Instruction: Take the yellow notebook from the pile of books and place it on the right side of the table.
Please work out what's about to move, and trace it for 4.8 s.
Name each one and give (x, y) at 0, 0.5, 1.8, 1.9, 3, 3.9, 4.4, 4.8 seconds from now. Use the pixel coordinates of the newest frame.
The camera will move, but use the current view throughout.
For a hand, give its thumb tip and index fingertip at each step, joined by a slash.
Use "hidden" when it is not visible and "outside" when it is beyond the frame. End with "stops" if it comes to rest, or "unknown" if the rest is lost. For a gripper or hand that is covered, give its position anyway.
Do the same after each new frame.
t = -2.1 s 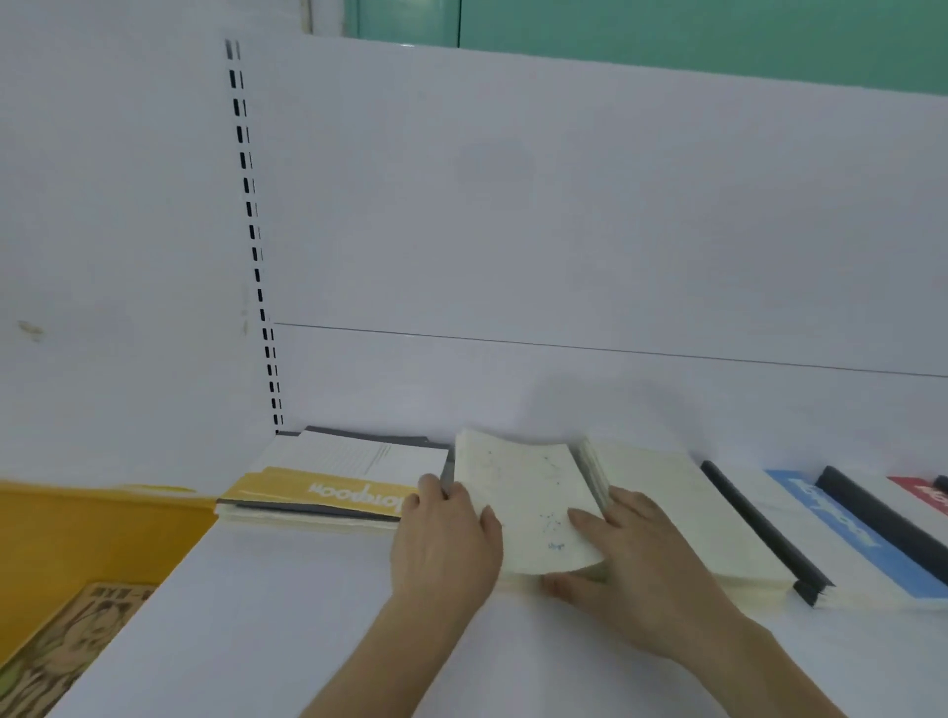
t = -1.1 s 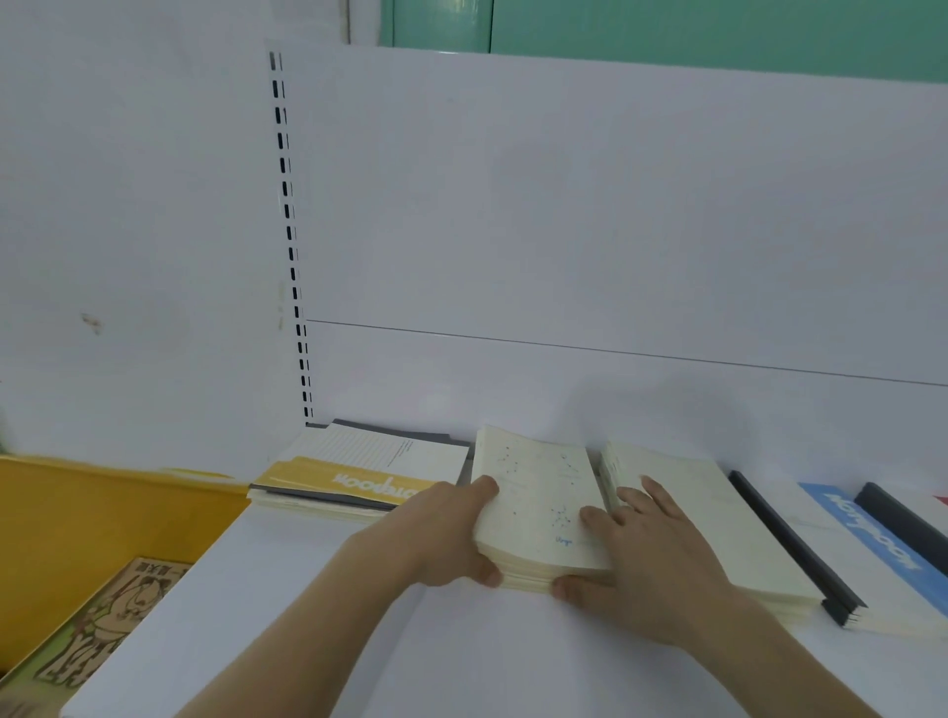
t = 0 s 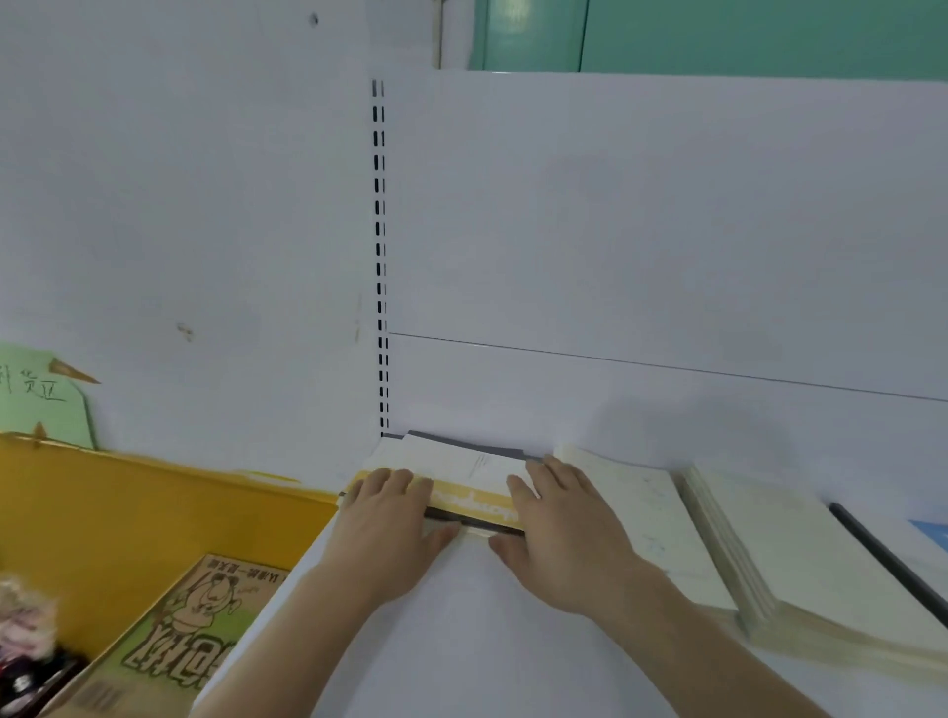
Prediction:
yellow and white notebooks: (452, 478) (429, 477) (343, 411) (338, 410) (620, 483) outside outside outside
left hand: (462, 511)/(432, 484) (358, 424)/(368, 437) (288, 402)/(301, 390) (290, 403)/(303, 391) (540, 489)/(546, 463) outside outside outside
right hand: (494, 525)/(514, 478) (504, 507)/(490, 494) (527, 473)/(499, 465) (537, 431)/(518, 435) (648, 546)/(697, 473) outside outside outside

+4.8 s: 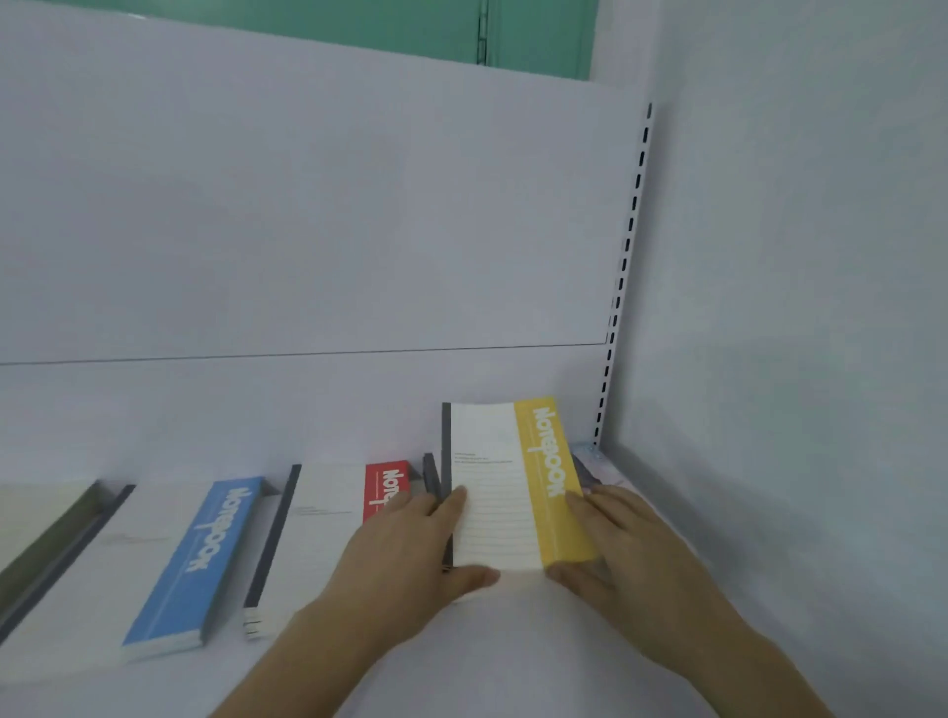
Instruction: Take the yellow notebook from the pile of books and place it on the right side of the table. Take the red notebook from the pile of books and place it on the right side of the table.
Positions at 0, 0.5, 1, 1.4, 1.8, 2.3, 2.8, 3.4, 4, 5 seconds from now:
yellow and white notebooks: (510, 483) (500, 507) (500, 507) (498, 508) (501, 509) (501, 501) stops
left hand: (497, 560)/(464, 467) (504, 570)/(454, 532) (491, 574)/(457, 524) (484, 593)/(471, 507) (497, 587)/(462, 501) (224, 553)/(235, 536) outside outside outside outside
right hand: (551, 564)/(573, 514) (546, 552)/(560, 543) (548, 566)/(561, 532) (551, 584)/(533, 499) (545, 571)/(532, 487) (362, 574)/(376, 500) outside outside outside outside

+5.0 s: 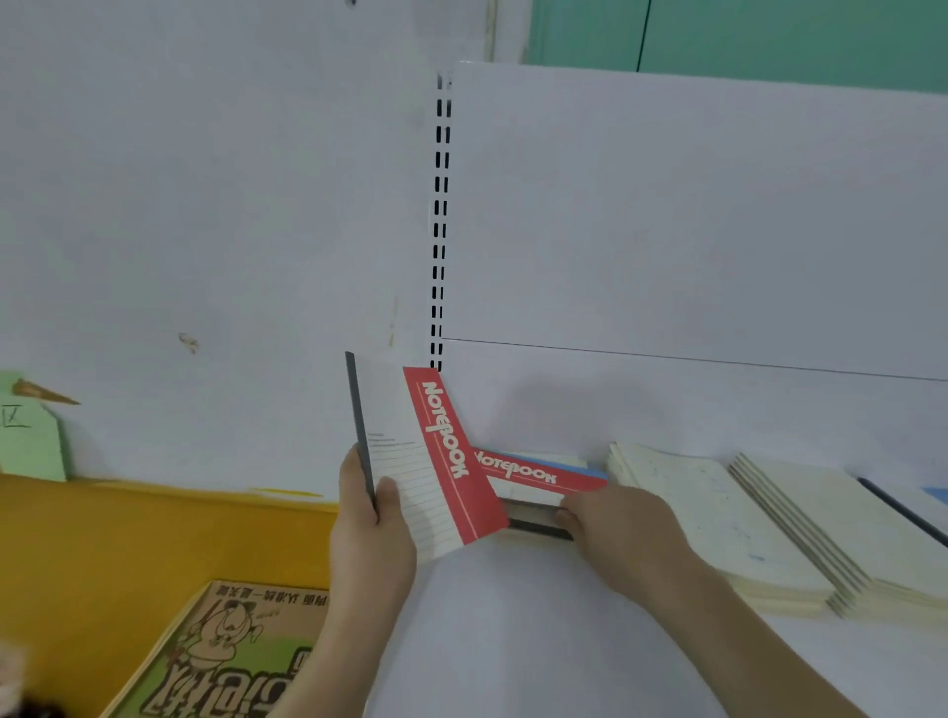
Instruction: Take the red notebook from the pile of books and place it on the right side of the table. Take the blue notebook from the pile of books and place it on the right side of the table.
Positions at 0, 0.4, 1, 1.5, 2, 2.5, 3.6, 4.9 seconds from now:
red and white notebooks: (425, 456) (467, 437) (548, 450) outside outside outside outside hidden
left hand: (388, 474)/(378, 429) (431, 465)/(438, 428) (488, 456)/(509, 441) (866, 520)/(884, 507) outside outside outside (914, 698)/(815, 630)
right hand: (555, 499)/(561, 495) (499, 495)/(500, 493) (571, 547)/(627, 447) outside outside outside outside outside/(918, 601)

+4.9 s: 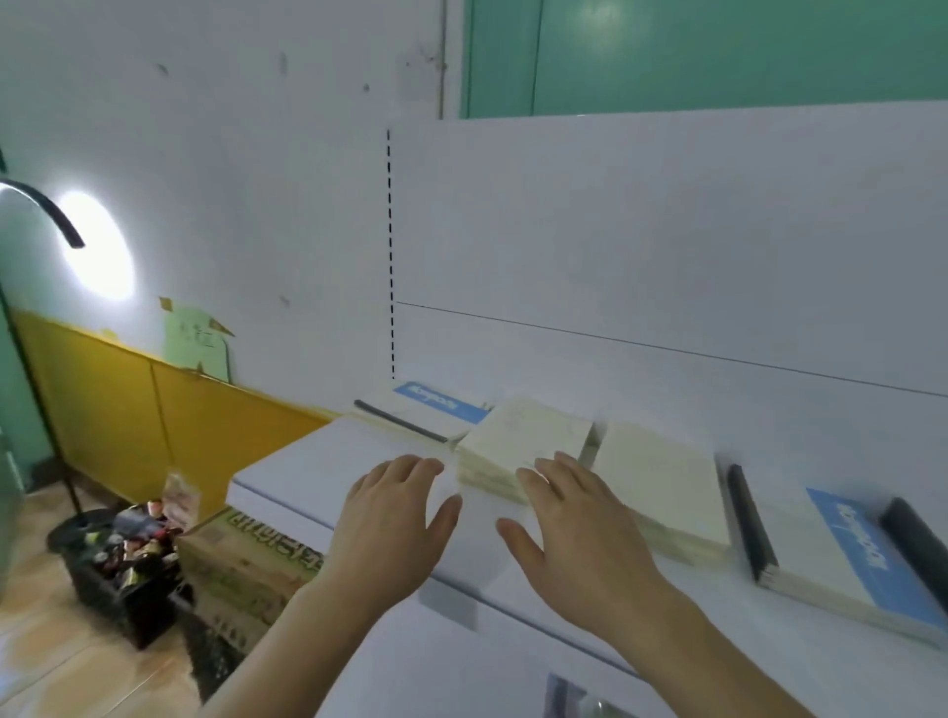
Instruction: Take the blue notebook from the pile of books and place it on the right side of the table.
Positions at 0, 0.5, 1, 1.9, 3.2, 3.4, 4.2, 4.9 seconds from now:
blue and white notebooks: (425, 410) (425, 410) (438, 423) (380, 378) (552, 441) (676, 487) (850, 554) (796, 547)
left hand: (459, 490)/(444, 458) (392, 430)/(392, 406) (384, 400)/(391, 389) (304, 359)/(311, 346) (443, 395)/(453, 403) (555, 443)/(571, 464) (843, 616)/(785, 541) (801, 587)/(760, 523)
right hand: (501, 509)/(518, 460) (422, 433)/(436, 421) (427, 420)/(433, 427) (419, 442)/(417, 438) (438, 481)/(518, 419) (580, 578)/(663, 504) (900, 629)/(937, 566) (880, 615)/(877, 563)

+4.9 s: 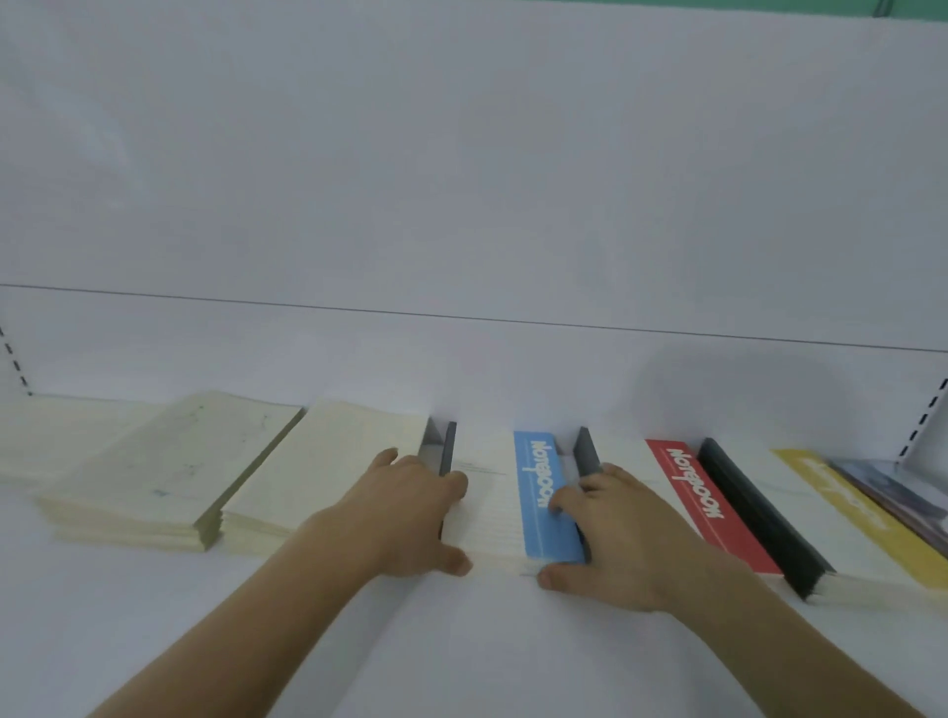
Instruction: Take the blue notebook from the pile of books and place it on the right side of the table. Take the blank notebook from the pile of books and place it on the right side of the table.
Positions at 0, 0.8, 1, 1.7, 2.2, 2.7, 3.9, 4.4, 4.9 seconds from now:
blue and white notebooks: (511, 496) (501, 476) stops
blank cream notebooks: (67, 432) (67, 432) (67, 432) (67, 432) (67, 432) outside outside outside (14, 403)
left hand: (474, 559)/(453, 493) (484, 502)/(461, 438) (405, 493)/(388, 440) outside outside outside outside outside outside
right hand: (531, 572)/(549, 507) (510, 508)/(521, 435) (429, 516)/(444, 442) outside (34, 484)/(61, 449) outside outside outside outside/(36, 380)

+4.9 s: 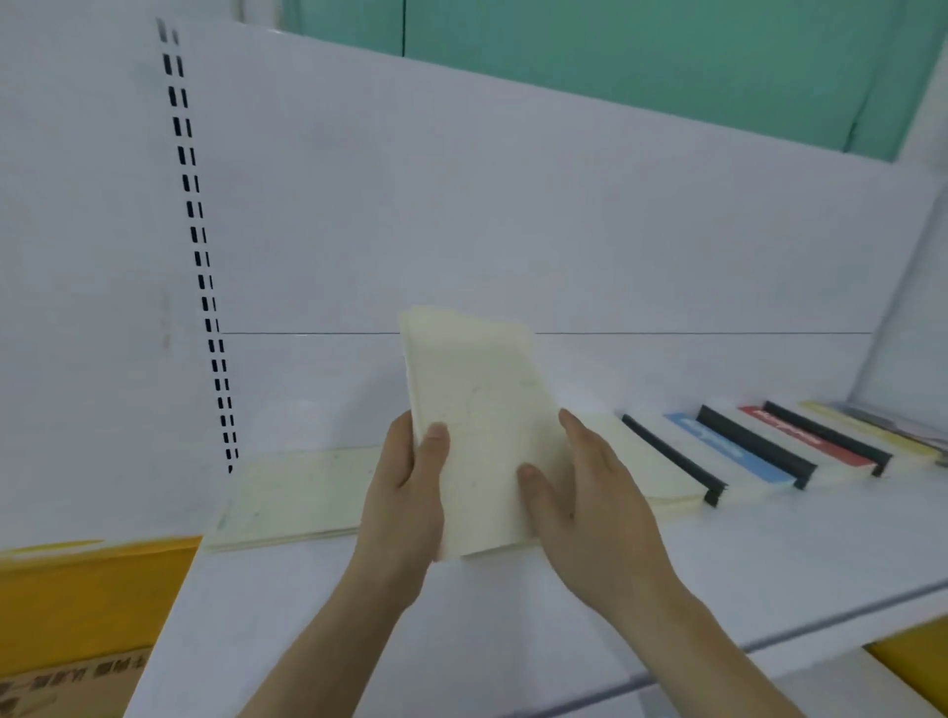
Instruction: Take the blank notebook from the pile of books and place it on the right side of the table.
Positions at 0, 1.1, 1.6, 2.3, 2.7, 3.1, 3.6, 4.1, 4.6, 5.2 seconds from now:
blank cream notebooks: (481, 432) (518, 464) (508, 461) stops
cream speckled notebook: (296, 494) (296, 494) (296, 494) (296, 494) (296, 494) (296, 494) (330, 485) (327, 515) (341, 544) (218, 516)
left hand: (434, 420)/(449, 408) (535, 507)/(478, 470) (505, 520)/(472, 462) (499, 534)/(474, 479) (467, 463)/(434, 461) (312, 512)/(296, 510) (253, 499)/(250, 491) (308, 574)/(296, 509) (275, 526)/(272, 472) (158, 460)/(136, 490)
right hand: (528, 462)/(564, 403) (555, 514)/(576, 489) (561, 522)/(541, 450) (564, 538)/(532, 458) (516, 492)/(504, 410) (380, 511)/(382, 474) (388, 506)/(359, 493) (341, 519)/(360, 519) (325, 497)/(343, 481) (360, 463)/(362, 447)

